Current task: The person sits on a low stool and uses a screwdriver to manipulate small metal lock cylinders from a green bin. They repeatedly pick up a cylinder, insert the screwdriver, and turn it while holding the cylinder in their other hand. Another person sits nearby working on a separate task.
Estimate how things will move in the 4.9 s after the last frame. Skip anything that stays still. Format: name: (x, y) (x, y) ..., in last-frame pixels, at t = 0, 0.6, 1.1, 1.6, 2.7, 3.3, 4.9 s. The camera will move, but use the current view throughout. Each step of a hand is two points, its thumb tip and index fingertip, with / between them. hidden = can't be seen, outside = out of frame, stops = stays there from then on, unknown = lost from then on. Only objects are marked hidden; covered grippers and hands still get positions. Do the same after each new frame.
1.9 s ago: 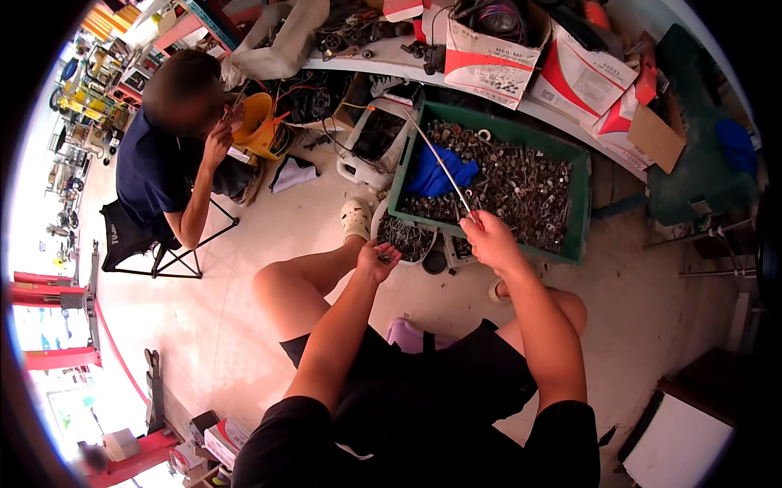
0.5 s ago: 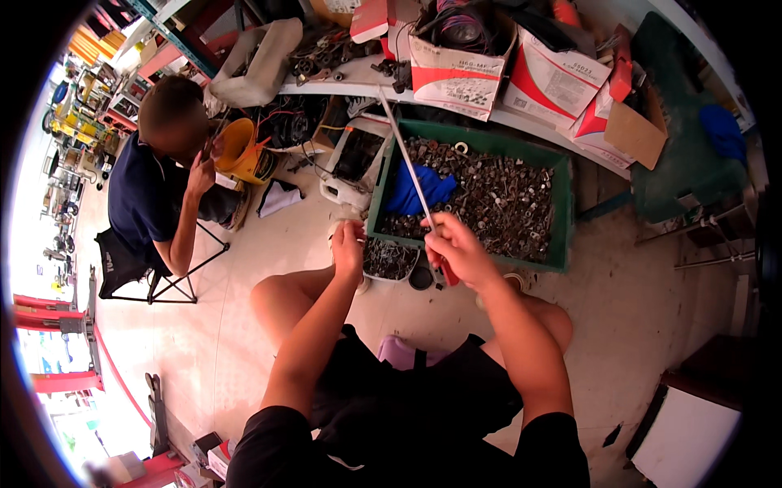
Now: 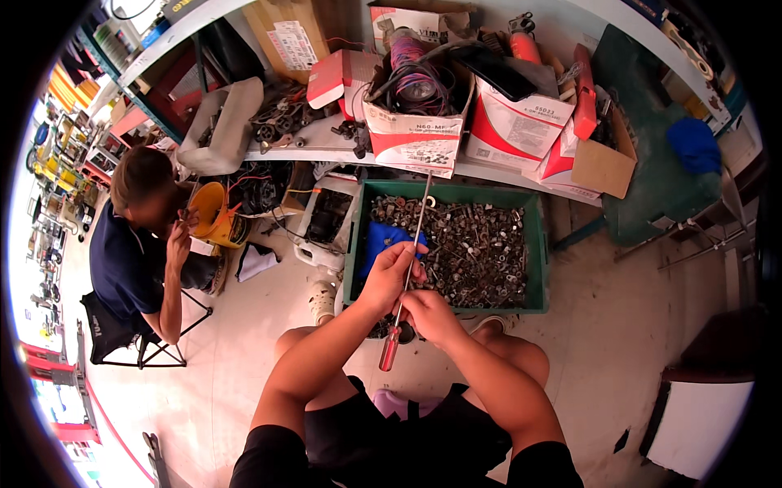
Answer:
long red-handled screwdriver: (408, 276) (417, 254) (419, 252) (421, 246) (422, 242) (413, 240) (406, 246)
left hand: (413, 246)/(425, 250) (420, 231)/(430, 235) (424, 231)/(433, 235) (426, 230)/(427, 235) (425, 229)/(428, 238) (418, 224)/(421, 233) (407, 233)/(417, 242)
right hand: (402, 294)/(403, 311) (416, 266)/(410, 274) (418, 266)/(412, 274) (413, 264)/(414, 267) (419, 246)/(415, 260) (438, 190)/(444, 165) (439, 169)/(435, 163)

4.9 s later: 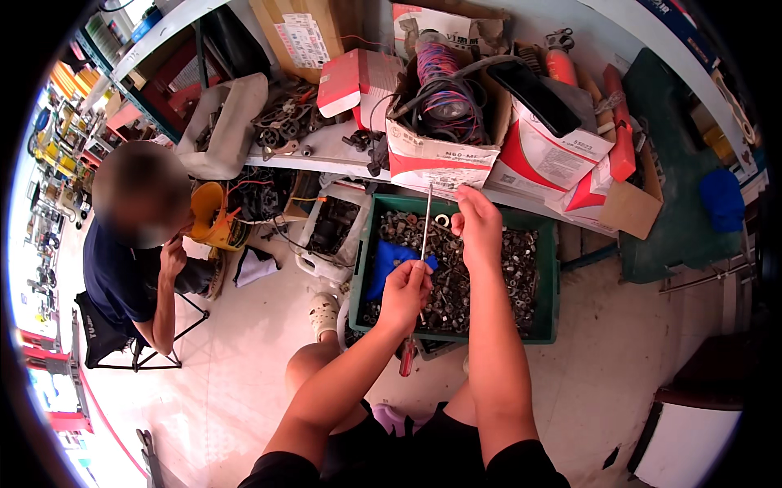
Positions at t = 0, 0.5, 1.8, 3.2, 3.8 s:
long red-handled screwdriver: (420, 277) (408, 288) (408, 307) (412, 306) (418, 305)
left hand: (422, 263)/(431, 273) (413, 272)/(420, 284) (413, 282)/(416, 292) (420, 284)/(420, 292) (427, 285)/(427, 292)
right hand: (461, 196)/(457, 188) (456, 173)/(455, 191) (467, 174)/(451, 179) (461, 177)/(468, 188) (468, 176)/(457, 183)

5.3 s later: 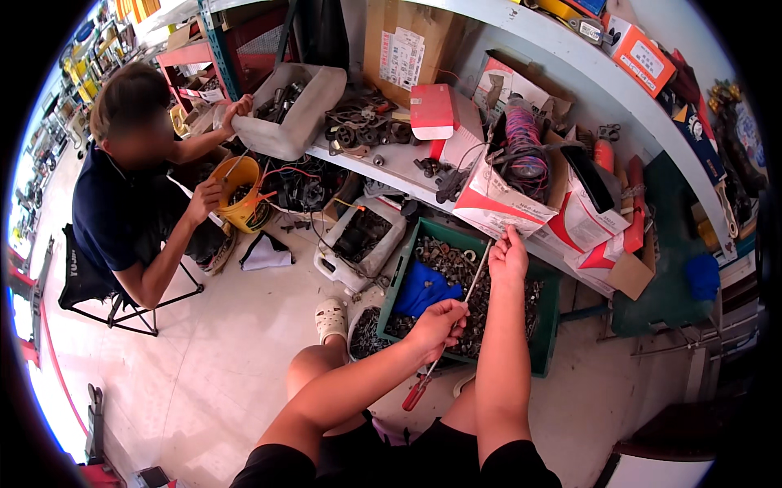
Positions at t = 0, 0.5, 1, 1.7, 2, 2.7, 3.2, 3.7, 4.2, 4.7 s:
long red-handled screwdriver: (455, 323) (453, 322) (452, 321) (442, 316) stops
left hand: (466, 306)/(465, 314) (464, 303)/(463, 310) (460, 299)/(460, 307) (453, 296)/(453, 303) stops

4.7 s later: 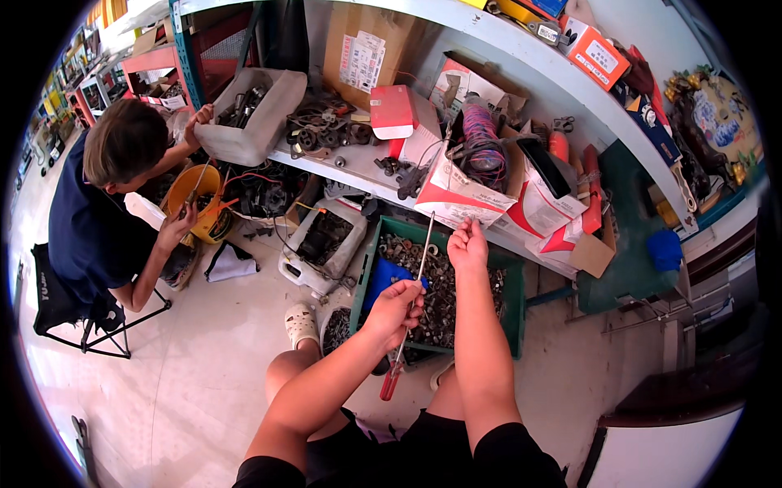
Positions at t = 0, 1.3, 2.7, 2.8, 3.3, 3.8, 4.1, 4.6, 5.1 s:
long red-handled screwdriver: (413, 305) (375, 281) (446, 300) stops
left hand: (418, 283)/(419, 291) (373, 255)/(379, 263) (453, 278)/(461, 282) (452, 276)/(460, 281) (454, 280)/(456, 285) (446, 281)/(451, 290) (451, 281)/(453, 290) (453, 293)/(447, 297) (449, 288)/(451, 297)
right hand: (474, 218)/(466, 218) (380, 346)/(385, 339) (459, 259)/(452, 256) (458, 258)/(451, 256) (460, 255)/(453, 256) (461, 256)/(450, 260) (461, 262)/(447, 266) (453, 261)/(452, 271) (457, 261)/(456, 271)

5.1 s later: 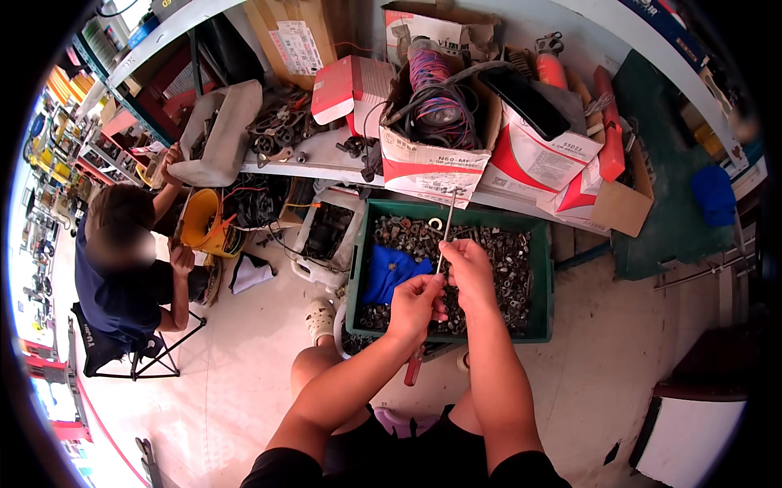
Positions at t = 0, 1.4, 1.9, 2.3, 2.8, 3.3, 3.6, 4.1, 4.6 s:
left hand: (439, 275)/(444, 285) (438, 285)/(440, 297) (435, 285)/(439, 300) stops

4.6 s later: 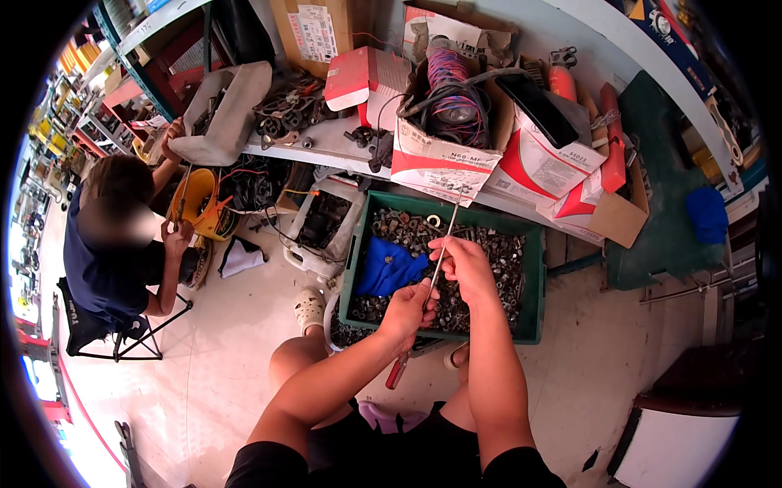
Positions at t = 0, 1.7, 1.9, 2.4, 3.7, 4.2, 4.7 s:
long red-handled screwdriver: (428, 295) (423, 297) (412, 300) (333, 260) (443, 289) stops
left hand: (429, 280)/(434, 297) (425, 280)/(432, 297) (412, 285)/(418, 305) (332, 252)/(343, 273) (447, 299)/(449, 320) stops
right hand: (446, 236)/(433, 248) (445, 227)/(455, 200) (459, 225)/(462, 203) (365, 340)/(368, 342) (449, 241)/(439, 247) stops

